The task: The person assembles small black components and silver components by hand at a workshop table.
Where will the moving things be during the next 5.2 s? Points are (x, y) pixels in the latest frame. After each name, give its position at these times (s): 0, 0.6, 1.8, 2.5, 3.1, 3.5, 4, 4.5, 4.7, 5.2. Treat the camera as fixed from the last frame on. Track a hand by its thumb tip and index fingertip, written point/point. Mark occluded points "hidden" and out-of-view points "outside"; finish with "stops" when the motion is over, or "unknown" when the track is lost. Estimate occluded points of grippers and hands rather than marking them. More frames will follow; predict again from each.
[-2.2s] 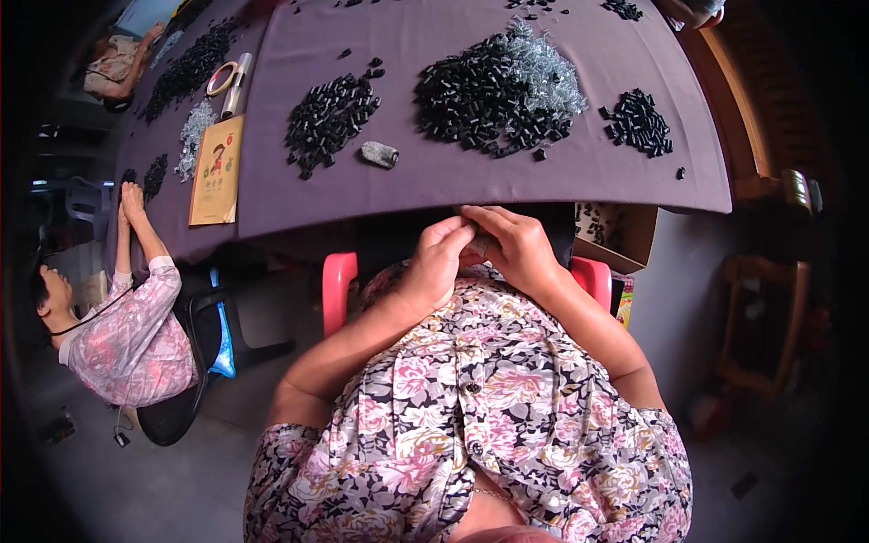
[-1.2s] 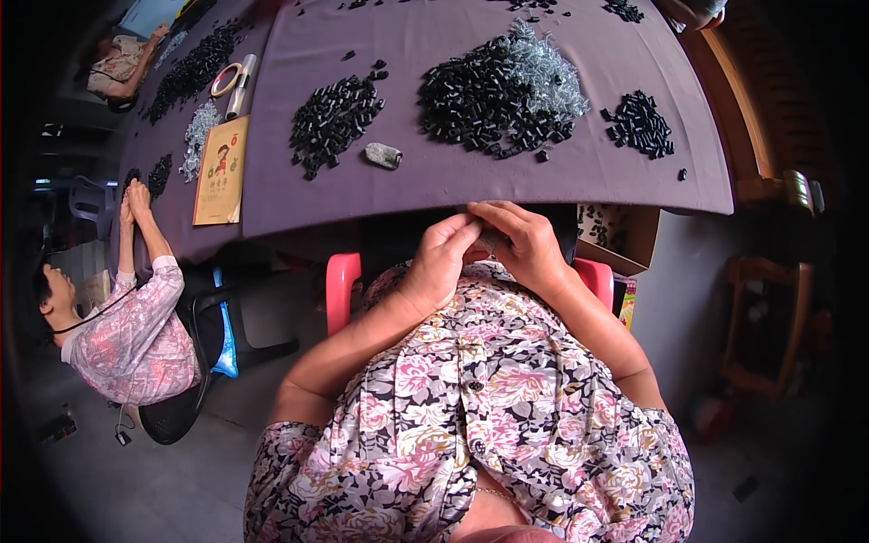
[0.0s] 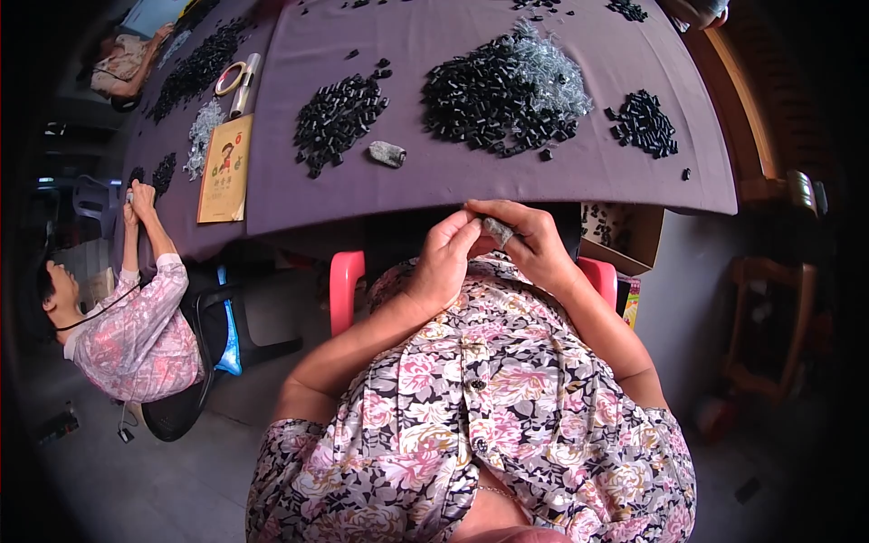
left hand: (476, 221)/(494, 216) (490, 226)/(509, 226) (474, 221)/(491, 220) (476, 223)/(494, 220) (477, 224)/(496, 224) (482, 220)/(503, 221) (483, 221)/(500, 228) (493, 226)/(505, 231) stops

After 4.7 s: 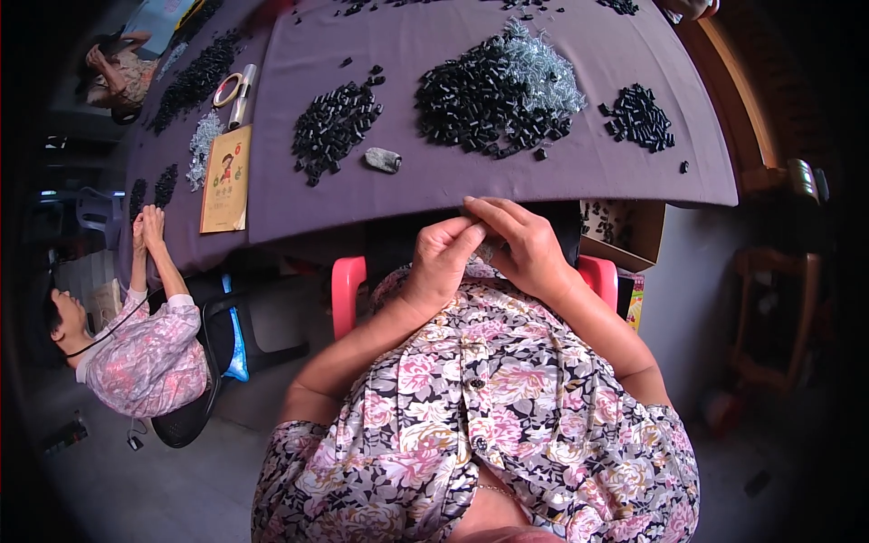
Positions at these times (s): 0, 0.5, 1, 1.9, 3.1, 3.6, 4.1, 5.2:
left hand: (482, 227)/(495, 230) (484, 230)/(497, 231) (482, 225)/(495, 235) (480, 227)/(480, 245) (474, 219)/(488, 229) (477, 224)/(487, 240) (482, 227)/(491, 238) (470, 227)/(485, 231)
right hand: (491, 245)/(472, 202) (492, 247)/(474, 209) (488, 245)/(471, 209) (491, 247)/(470, 209) (489, 248)/(468, 203) (500, 230)/(477, 213) (505, 235)/(485, 218) (500, 243)/(483, 220)

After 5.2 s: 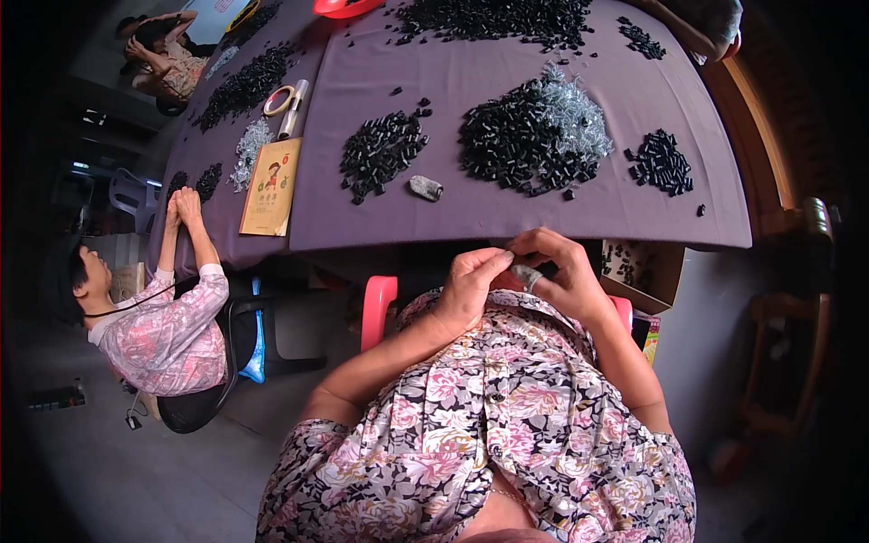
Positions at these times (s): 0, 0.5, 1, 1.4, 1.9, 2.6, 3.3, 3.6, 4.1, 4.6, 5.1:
right hand: (531, 274)/(517, 251) (516, 275)/(507, 240) (509, 278)/(506, 245) (513, 275)/(504, 237) (516, 277)/(515, 240) (512, 276)/(506, 239) (514, 277)/(506, 241) (514, 274)/(507, 241) (518, 278)/(506, 245) stops

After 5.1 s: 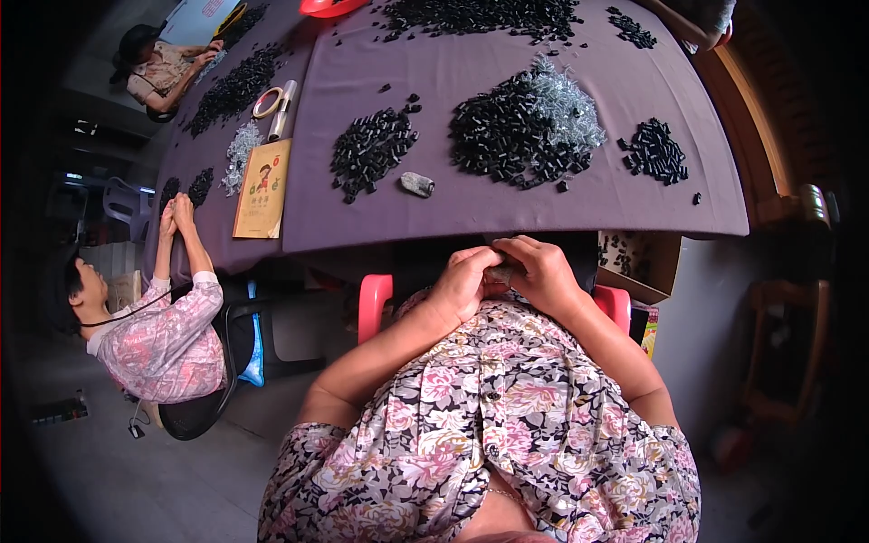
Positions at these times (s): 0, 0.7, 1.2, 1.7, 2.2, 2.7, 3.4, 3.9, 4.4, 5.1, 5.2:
small black component: hidden hidden hidden hidden (502, 245) (505, 243) (509, 240) (513, 243) (516, 238) (520, 231) (520, 231)
left hand: (494, 255)/(502, 257) (498, 251)/(507, 255) (499, 255)/(508, 261) (502, 253)/(512, 259) (493, 246)/(513, 249) (504, 255)/(519, 251) (501, 248)/(517, 247) (517, 248)/(522, 247) (519, 236)/(526, 242) stops
right hand: (513, 275)/(497, 245) (514, 271)/(500, 243) (515, 276)/(500, 249) (513, 276)/(500, 244) (515, 270)/(500, 240) (517, 266)/(505, 234) (514, 266)/(507, 228) (517, 261)/(517, 228) (526, 250)/(520, 218) stops

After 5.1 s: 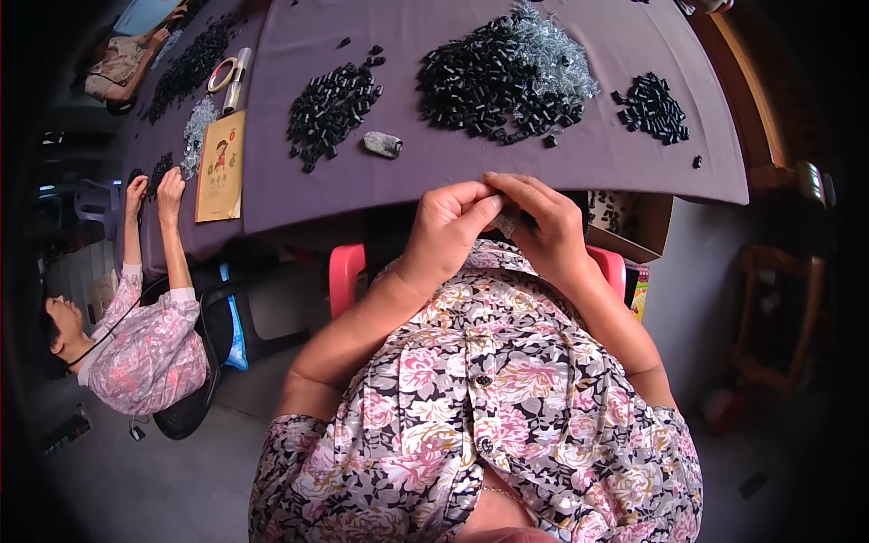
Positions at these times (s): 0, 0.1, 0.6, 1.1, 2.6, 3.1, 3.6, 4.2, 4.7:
small black component: (498, 194) (498, 194) (499, 192) hidden (497, 205) (496, 202) (497, 205) (498, 211) (496, 214)
left hand: (496, 200)/(511, 201) (498, 200)/(506, 204) (501, 198)/(508, 196) (502, 199)/(511, 205) (500, 214)/(510, 200) (496, 209)/(507, 198) (486, 205)/(507, 198) (487, 210)/(505, 208) (485, 215)/(506, 222)
right hand: (505, 215)/(494, 176) (508, 213)/(499, 175) (511, 214)/(499, 175) (510, 214)/(497, 174) (519, 217)/(510, 197) (516, 218)/(508, 196) (497, 229)/(491, 183) (501, 232)/(491, 194) (504, 236)/(489, 202)

